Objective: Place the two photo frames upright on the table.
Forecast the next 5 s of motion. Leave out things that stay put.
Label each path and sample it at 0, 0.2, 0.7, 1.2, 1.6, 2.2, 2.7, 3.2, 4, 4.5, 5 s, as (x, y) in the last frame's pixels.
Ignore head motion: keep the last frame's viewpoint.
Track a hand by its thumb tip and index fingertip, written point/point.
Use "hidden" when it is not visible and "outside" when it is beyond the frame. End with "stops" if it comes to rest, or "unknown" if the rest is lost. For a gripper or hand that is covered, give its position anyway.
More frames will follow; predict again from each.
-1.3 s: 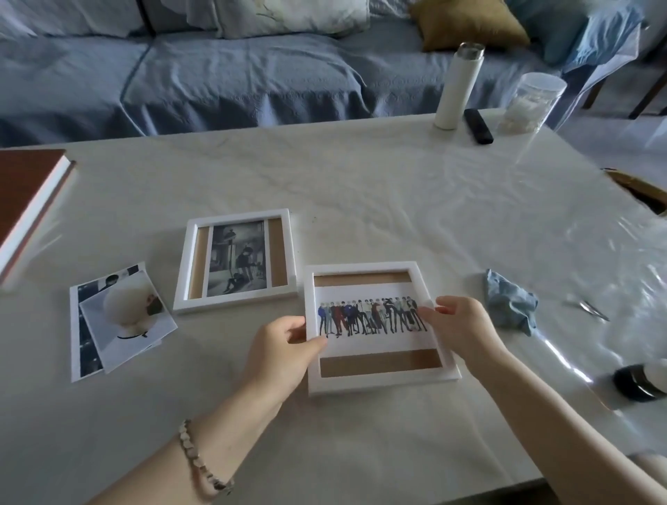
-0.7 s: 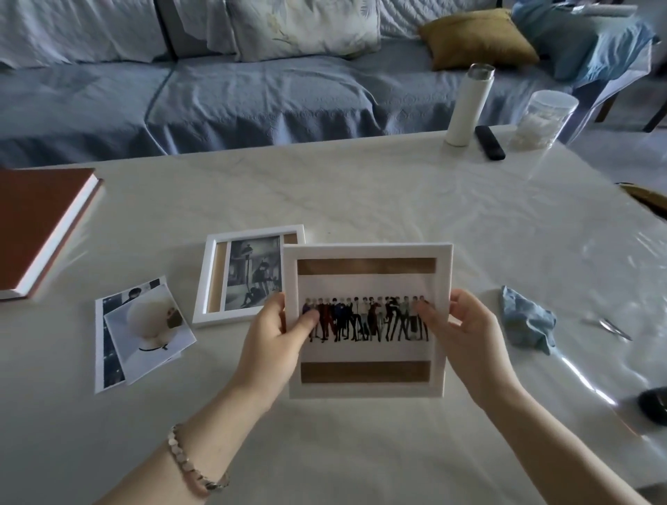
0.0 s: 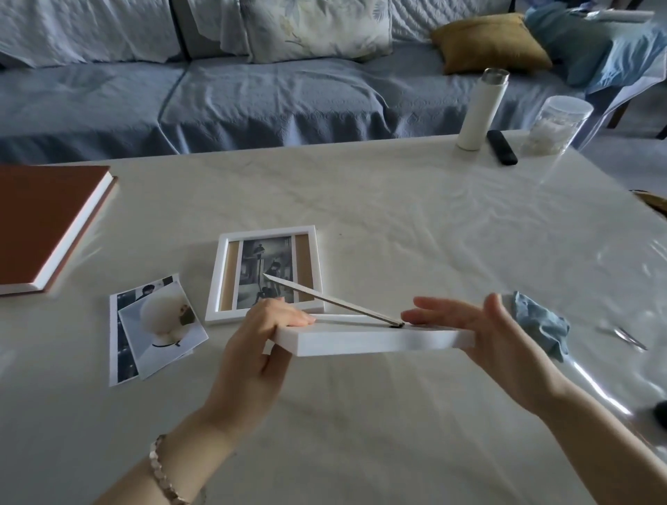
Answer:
white frame with group photo: (375, 335) (373, 332) (383, 280) (383, 204) (386, 210) stops
white frame with black-and-white photo: (266, 272) (266, 272) (266, 272) (266, 272) (266, 272) (268, 272) (252, 283) (273, 315) (277, 335) (250, 257) (253, 240)
left hand: (300, 322)/(313, 321) (300, 320)/(314, 319) (330, 277)/(328, 283) (347, 194)/(340, 191) (349, 205)/(337, 208) (234, 275)/(212, 268) (192, 265)/(190, 274) (181, 308)/(189, 310) (205, 326)/(208, 327) (158, 196)/(191, 206) (181, 174)/(201, 192)
right hand: (488, 298)/(405, 301) (457, 301)/(395, 302) (454, 275)/(419, 264) (437, 131)/(410, 176) (440, 150)/(414, 186) (313, 273)/(321, 256) (315, 304)/(323, 262) (375, 250)/(323, 270) (317, 348)/(309, 292) (263, 198)/(279, 219) (261, 178)/(273, 191)

